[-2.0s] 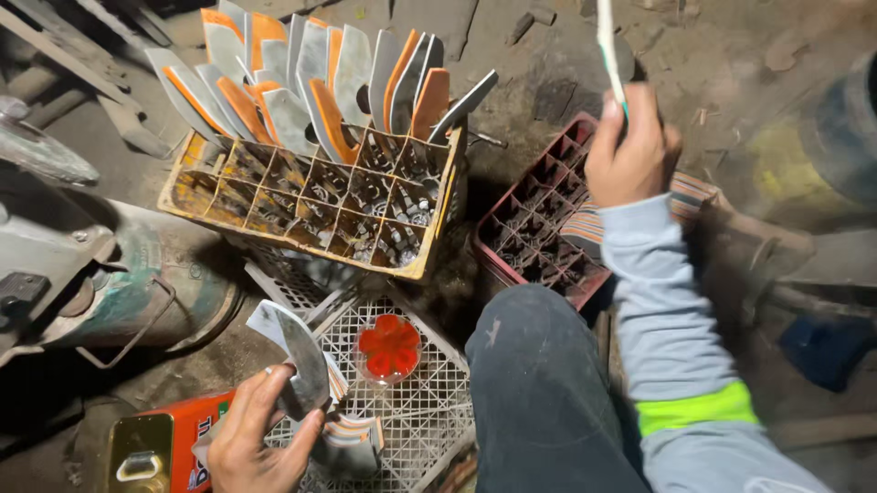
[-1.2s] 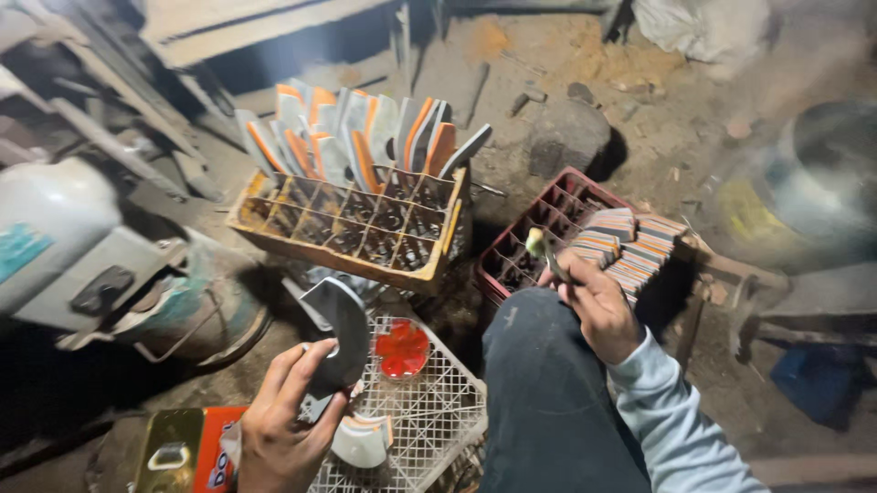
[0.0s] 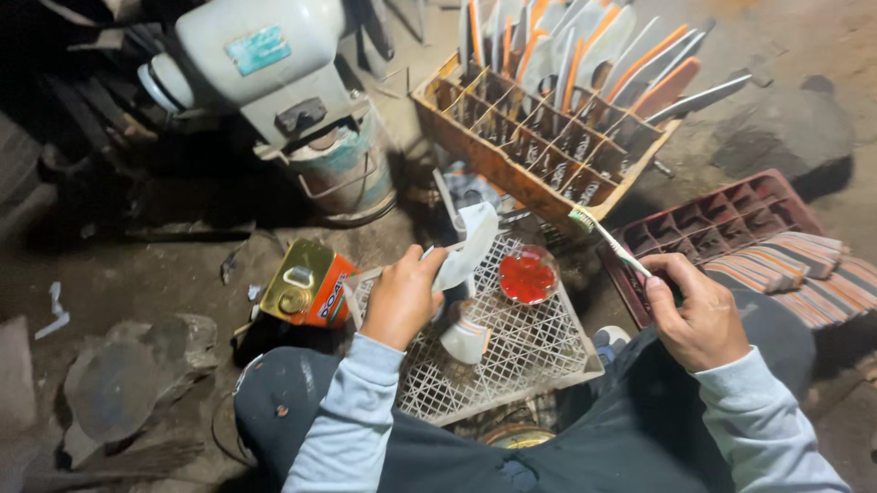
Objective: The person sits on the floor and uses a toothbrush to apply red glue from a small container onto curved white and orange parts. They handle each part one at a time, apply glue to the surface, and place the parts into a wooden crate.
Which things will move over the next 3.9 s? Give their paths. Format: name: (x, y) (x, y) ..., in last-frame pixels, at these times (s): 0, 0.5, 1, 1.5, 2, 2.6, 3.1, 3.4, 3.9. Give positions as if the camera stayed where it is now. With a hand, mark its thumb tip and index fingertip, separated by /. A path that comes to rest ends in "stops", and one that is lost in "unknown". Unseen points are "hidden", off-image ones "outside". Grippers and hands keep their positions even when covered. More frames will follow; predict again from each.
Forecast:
green and white toothbrush: (623, 255) (560, 284) (565, 278) (597, 302) (597, 306) (589, 286) (603, 274) (607, 262) (600, 293)
curved grey-white flat part: (470, 246) (469, 252) (474, 249) (478, 251) (491, 267) (525, 297) stops
left hand: (437, 294)/(442, 256) (436, 297)/(441, 257) (441, 296)/(445, 255) (443, 298)/(449, 258) (456, 308)/(463, 269) (484, 331)/(500, 291) stops
right hand: (651, 281)/(644, 266) (595, 302)/(581, 277) (589, 295)/(592, 274) (626, 318)/(629, 305) (639, 325)/(626, 310) (627, 300)/(620, 279) (636, 291)/(629, 271) (634, 288)/(629, 268) (640, 308)/(634, 282)

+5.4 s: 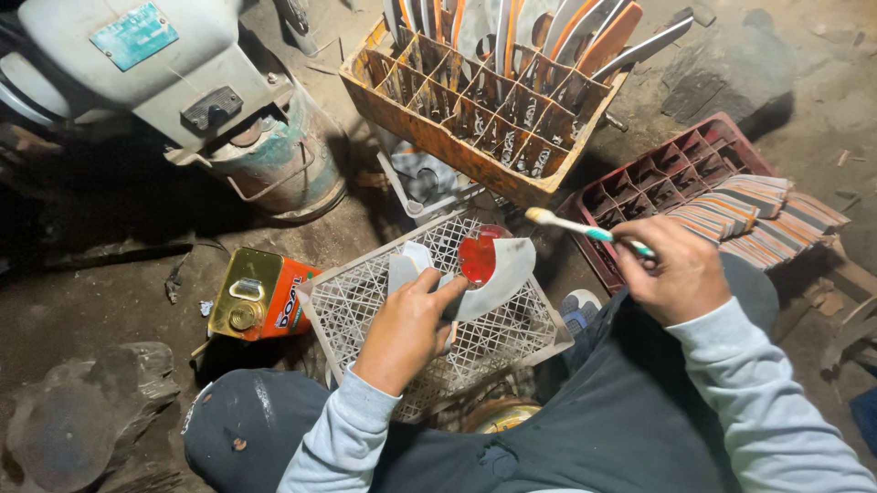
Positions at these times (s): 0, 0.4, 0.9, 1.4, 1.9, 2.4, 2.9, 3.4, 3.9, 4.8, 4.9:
green and white toothbrush: (592, 231) (559, 266) (548, 283) (589, 244) (664, 239) (682, 260) (727, 236) (770, 174) (641, 270) (674, 239) (676, 211)
curved grey-white flat part: (499, 285) (498, 288) (495, 283) (504, 278) (540, 285) (596, 279) (606, 286) (604, 179) (612, 249) (638, 219) (648, 176)
left hand: (443, 327)/(463, 279) (449, 330)/(463, 280) (451, 327)/(461, 281) (451, 328)/(465, 283) (479, 325)/(493, 276) (517, 315)/(542, 265) (518, 317)/(550, 268) (499, 220)/(537, 164) (499, 250)/(507, 238) (578, 164)/(576, 116) (590, 203)/(592, 172)
right hand: (617, 251)/(616, 233) (593, 289)/(585, 263) (583, 302)/(575, 274) (614, 266)/(615, 248) (682, 269)/(687, 253) (707, 288)/(713, 272) (752, 264)/(756, 253) (718, 225)/(720, 204) (610, 300)/(608, 236) (625, 293)/(606, 258) (622, 259)/(612, 224)

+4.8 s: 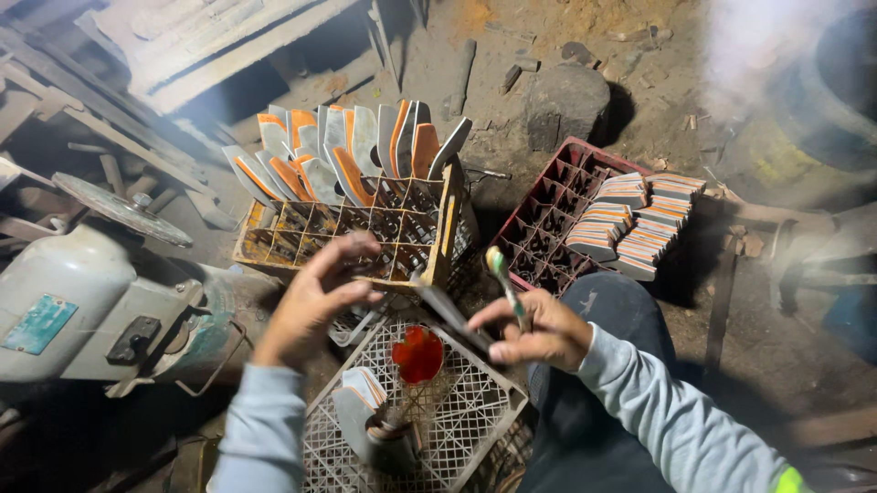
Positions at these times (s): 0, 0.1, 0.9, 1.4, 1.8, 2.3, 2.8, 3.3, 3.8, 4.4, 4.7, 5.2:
green and white toothbrush: (514, 297) (508, 273) (499, 211) (491, 218) (482, 222) (479, 224) (493, 221) (490, 231) (468, 267) (456, 279) (436, 340) (433, 347)
curved grey-white flat part: (449, 312) (447, 273) (330, 140) (346, 135) (352, 143) (365, 155) (362, 164) hidden hidden hidden hidden hidden
curved grey-white flat part: (356, 433) (356, 433) (356, 433) (356, 433) (356, 433) (356, 433) (356, 433) (356, 433) (361, 427) (329, 429) (318, 425) (304, 425)
left hand: (379, 296)/(387, 245) (423, 307)/(425, 275) (339, 164)/(339, 155) (361, 157)/(362, 153) (363, 166)/(364, 162) (374, 179)/(361, 169) (355, 304)/(338, 276) (328, 418)/(316, 399) (378, 432)/(353, 431) (331, 434)/(330, 416) (307, 436)/(315, 409) (292, 437)/(296, 412)
right hand: (494, 361)/(473, 335) (483, 331)/(468, 303) (474, 239)/(475, 203) (470, 245)/(471, 207) (466, 246)/(467, 213) (465, 249)/(468, 210) (476, 247)/(477, 216) (478, 255)/(476, 239) (462, 283)/(465, 257) (461, 302)/(461, 274) (464, 342)/(458, 327) (460, 346)/(442, 333)

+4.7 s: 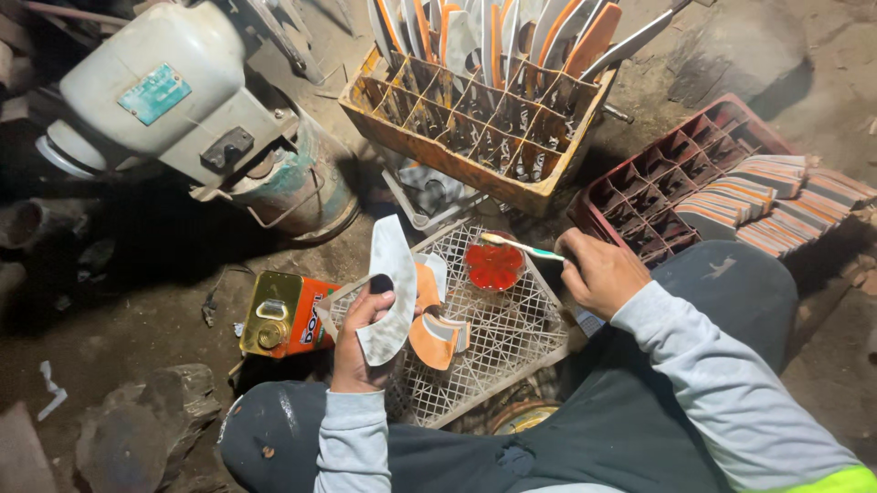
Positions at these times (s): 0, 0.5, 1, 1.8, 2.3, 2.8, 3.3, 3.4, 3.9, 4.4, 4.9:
green and white toothbrush: (537, 252) (519, 260) (557, 271) (546, 292) (548, 285) (567, 249) (574, 255) (550, 288) (551, 256) (585, 239) (576, 244)
curved grey-white flat part: (399, 290) (393, 284) (398, 285) (458, 302) (472, 312) (480, 320) (478, 318) (479, 317) (488, 329) (479, 317) (482, 320)
left hand: (386, 297)/(396, 275) (373, 292)/(379, 271) (378, 292)/(383, 272) (439, 305)/(449, 282) (458, 315)/(473, 289) (459, 321)/(484, 290) (458, 321)/(483, 289) (461, 321)/(485, 290) (467, 323)/(487, 293) (460, 318)/(480, 291) (460, 320)/(484, 290)
right hand: (567, 264)/(566, 247) (549, 269)/(534, 250) (585, 278)/(584, 263) (586, 305)/(574, 287) (590, 297)/(572, 276) (603, 271)/(589, 251) (611, 276)/(594, 254) (603, 291)/(580, 268) (589, 278)/(573, 257) (615, 260)/(607, 241) (614, 269)/(599, 247)

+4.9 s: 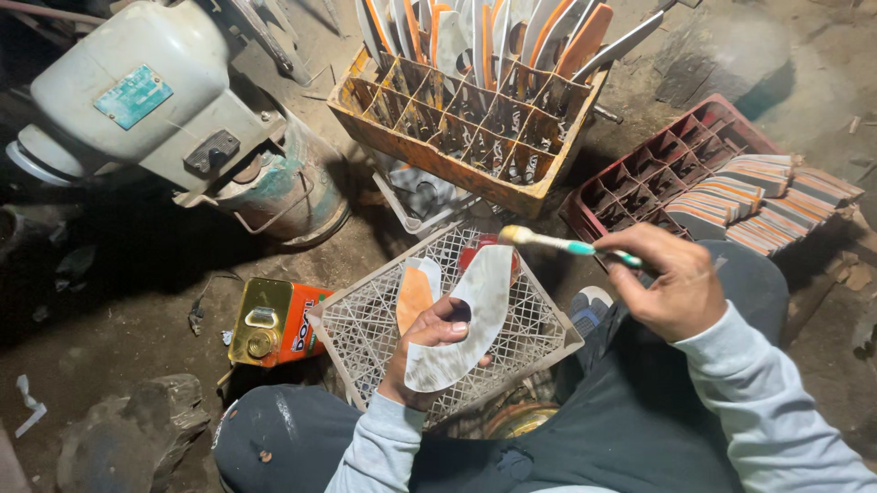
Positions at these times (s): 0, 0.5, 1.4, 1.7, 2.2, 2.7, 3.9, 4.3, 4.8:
green and white toothbrush: (574, 246) (548, 286) (541, 290) (576, 231) (505, 248) (568, 201) (567, 228) (563, 240) (558, 255)
curved grey-white flat part: (478, 325) (483, 327) (485, 326) (467, 308) (428, 225) (470, 239) (486, 274) (483, 284) (479, 297)
left hand: (457, 326)/(481, 294) (466, 327)/(488, 302) (464, 326)/(480, 302) (450, 312)/(468, 285) (435, 262)/(427, 212) (345, 279)/(343, 253) unknown
right hand: (613, 271)/(598, 249) (594, 300)/(570, 279) (595, 297)/(571, 276) (609, 250)/(602, 231) (508, 286)/(487, 289) (569, 254)/(556, 263) (575, 279)/(566, 281) (547, 294)/(542, 299) (554, 299)/(551, 304)

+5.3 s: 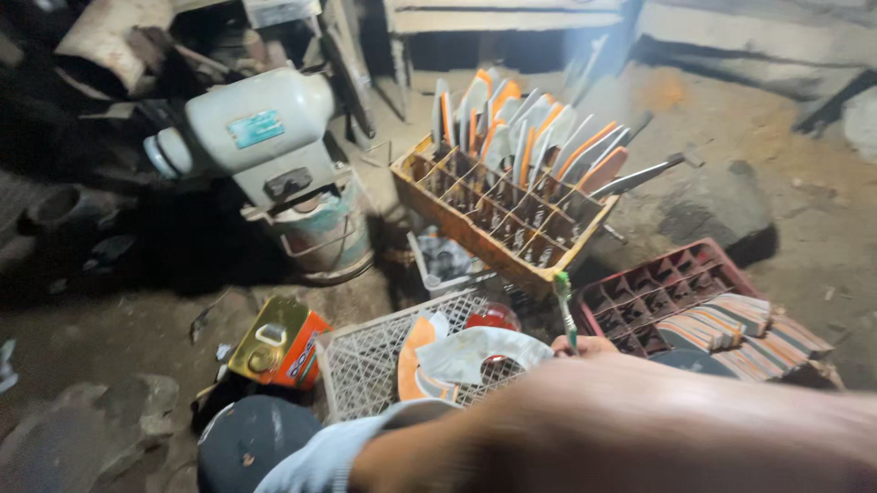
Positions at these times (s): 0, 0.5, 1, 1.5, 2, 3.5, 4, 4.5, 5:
green and white toothbrush: (569, 323) (590, 291) (546, 286) (508, 340) (505, 327) (549, 353) (561, 352) (535, 306) (507, 325)
curved grey-white flat part: (482, 345) (505, 317) (483, 341) (465, 313) (468, 312) (433, 298) (446, 299) (475, 310) (475, 304)
left hand: outside (420, 287)/(459, 306) (440, 338)/(491, 341) (433, 323)/(462, 315) (433, 326)/(465, 315) (422, 321)/(442, 306) (436, 322)/(456, 308) (456, 332)/(486, 323) (455, 330)/(486, 319)
right hand: (554, 353)/(550, 360) (584, 333)/(577, 336) (549, 316)/(546, 329) (542, 361)/(524, 334) (536, 348)/(525, 323) (568, 365)/(568, 358) (578, 361)/(575, 351) (542, 327)/(539, 313) (534, 334)/(531, 321)

